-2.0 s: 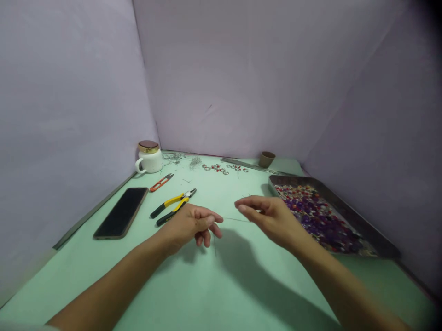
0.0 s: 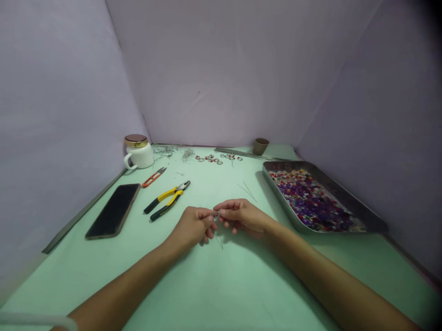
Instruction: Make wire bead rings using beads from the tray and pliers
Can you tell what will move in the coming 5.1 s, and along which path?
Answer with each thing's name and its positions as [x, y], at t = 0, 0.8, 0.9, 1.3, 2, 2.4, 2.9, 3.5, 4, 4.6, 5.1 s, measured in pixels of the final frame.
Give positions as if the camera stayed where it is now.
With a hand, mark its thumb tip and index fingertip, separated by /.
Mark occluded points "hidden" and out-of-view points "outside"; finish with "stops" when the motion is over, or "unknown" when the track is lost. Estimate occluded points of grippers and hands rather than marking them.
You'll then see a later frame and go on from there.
yellow and black pliers: [171, 197] [171, 197] [171, 197] [173, 195] [208, 217] [206, 211] [187, 197] [203, 210] [203, 210] [202, 209] [199, 205]
bunch of thin wires: [216, 217] [219, 210] [220, 205] [236, 193] [241, 190] [232, 190] [238, 190] [232, 192] stops
left hand: [216, 218]/[220, 225] [211, 218]/[211, 221] [202, 216]/[203, 220] [167, 209]/[168, 203] [197, 237]/[212, 225] [199, 234]/[211, 221] [189, 216]/[196, 204] [192, 233]/[211, 219] [190, 234]/[210, 222] [192, 235]/[206, 224] [189, 229]/[203, 218]
right hand: [219, 213]/[215, 212] [224, 203]/[228, 206] [227, 200]/[231, 204] [237, 192]/[239, 194] [246, 187]/[246, 192] [238, 189]/[238, 194] [244, 188]/[244, 194] [239, 197]/[237, 196] [240, 197]/[238, 196] [239, 199]/[237, 197] [238, 201]/[236, 199]

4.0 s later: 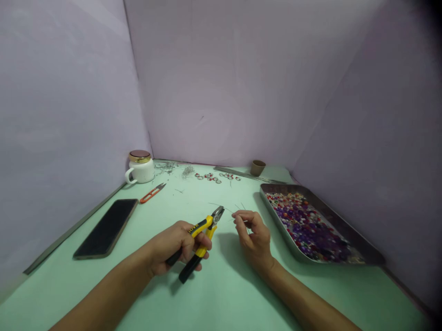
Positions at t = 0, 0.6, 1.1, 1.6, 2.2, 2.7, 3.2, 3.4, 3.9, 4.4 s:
yellow and black pliers: [202, 233] [201, 231] [198, 227] [195, 221] [190, 214] [179, 207] [186, 212] [191, 217] [214, 234] [213, 235]
bunch of thin wires: [231, 214] [230, 214] [229, 214] [230, 213] [240, 206] [245, 205] [244, 205] [243, 203] [239, 208] [236, 211]
left hand: [188, 259]/[208, 246] [189, 259]/[204, 248] [187, 252]/[201, 240] [184, 247]/[198, 234] [180, 239]/[194, 225] [176, 227]/[185, 215] [181, 234]/[191, 222] [183, 240]/[195, 227] [205, 266]/[220, 246] [200, 261]/[215, 249]
right hand: [239, 220]/[237, 219] [237, 222]/[235, 220] [237, 224]/[235, 222] [238, 222]/[237, 222] [242, 206]/[246, 207] [247, 204]/[250, 205] [247, 204]/[252, 203] [250, 203]/[255, 203] [244, 210]/[249, 211] [239, 212]/[245, 211]

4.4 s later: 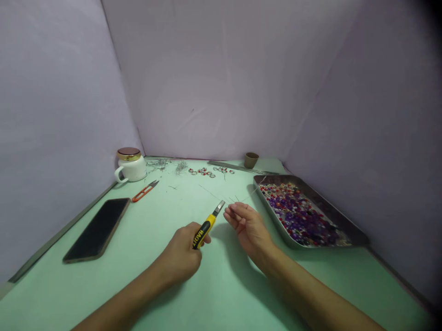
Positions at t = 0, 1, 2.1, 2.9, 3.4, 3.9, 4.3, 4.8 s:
yellow and black pliers: [204, 230] [197, 223] [193, 219] stops
left hand: [193, 256]/[208, 243] [184, 248]/[200, 235] [182, 244]/[197, 229] [181, 242]/[196, 228] [182, 246]/[196, 231] stops
right hand: [231, 205]/[237, 204] [229, 205]/[227, 208] [231, 203]/[230, 207] [231, 204]/[229, 209] [231, 205]/[229, 209] [229, 212]/[225, 215] [231, 206]/[229, 211] [231, 204]/[231, 208]

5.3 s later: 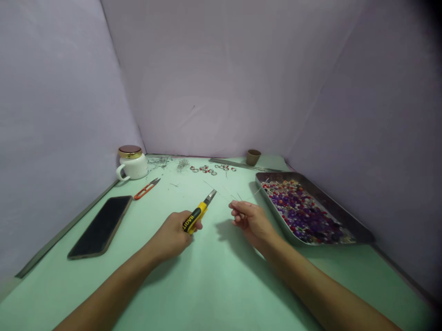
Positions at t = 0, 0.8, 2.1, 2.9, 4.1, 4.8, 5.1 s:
yellow and black pliers: [195, 215] [191, 212] [182, 208] [173, 212] [163, 219] stops
bunch of thin wires: [230, 202] [232, 201] [232, 202] [232, 259] [217, 223] [205, 237] [202, 240]
left hand: [186, 240]/[198, 230] [182, 235]/[196, 223] [177, 230]/[189, 218] [175, 221]/[172, 219] [184, 221]/[179, 229] [204, 234]/[203, 239] [206, 232]/[203, 237]
right hand: [231, 203]/[231, 206] [233, 202]/[234, 206] [233, 203]/[234, 207] [238, 261]/[244, 263] [219, 222]/[221, 226] [208, 237]/[209, 242] [204, 243]/[208, 247]

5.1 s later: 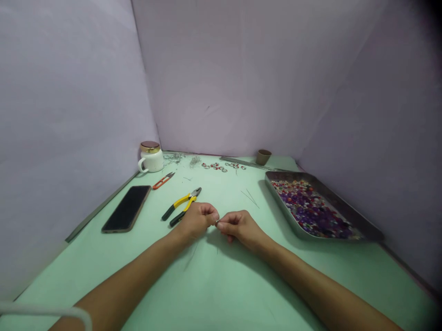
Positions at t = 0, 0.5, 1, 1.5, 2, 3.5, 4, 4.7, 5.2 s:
bunch of thin wires: [216, 223] [206, 207] [212, 206] [212, 206] [206, 202] [214, 214] [223, 219] [219, 181] [219, 184]
left hand: [220, 217]/[217, 221] [203, 202]/[199, 204] [213, 201]/[207, 205] [212, 203]/[208, 205] [204, 198]/[199, 201] [214, 208]/[211, 209] [220, 210]/[216, 212] [221, 178]/[215, 182] [220, 179]/[217, 183]
right hand: [217, 225]/[221, 230] [232, 232]/[236, 235] [210, 235]/[206, 233] [196, 245]/[201, 252] outside [222, 219]/[222, 221] unknown

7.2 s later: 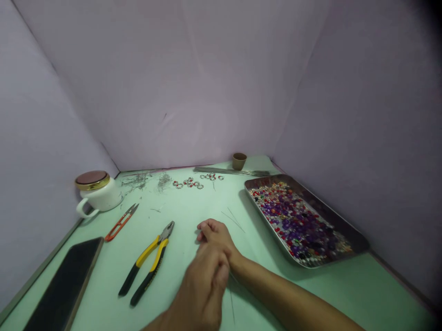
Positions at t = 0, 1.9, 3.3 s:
bunch of thin wires: [231, 292] hidden [225, 262]
right hand: [200, 224]/[199, 231] [195, 228]/[197, 238] [294, 211]/[286, 208]

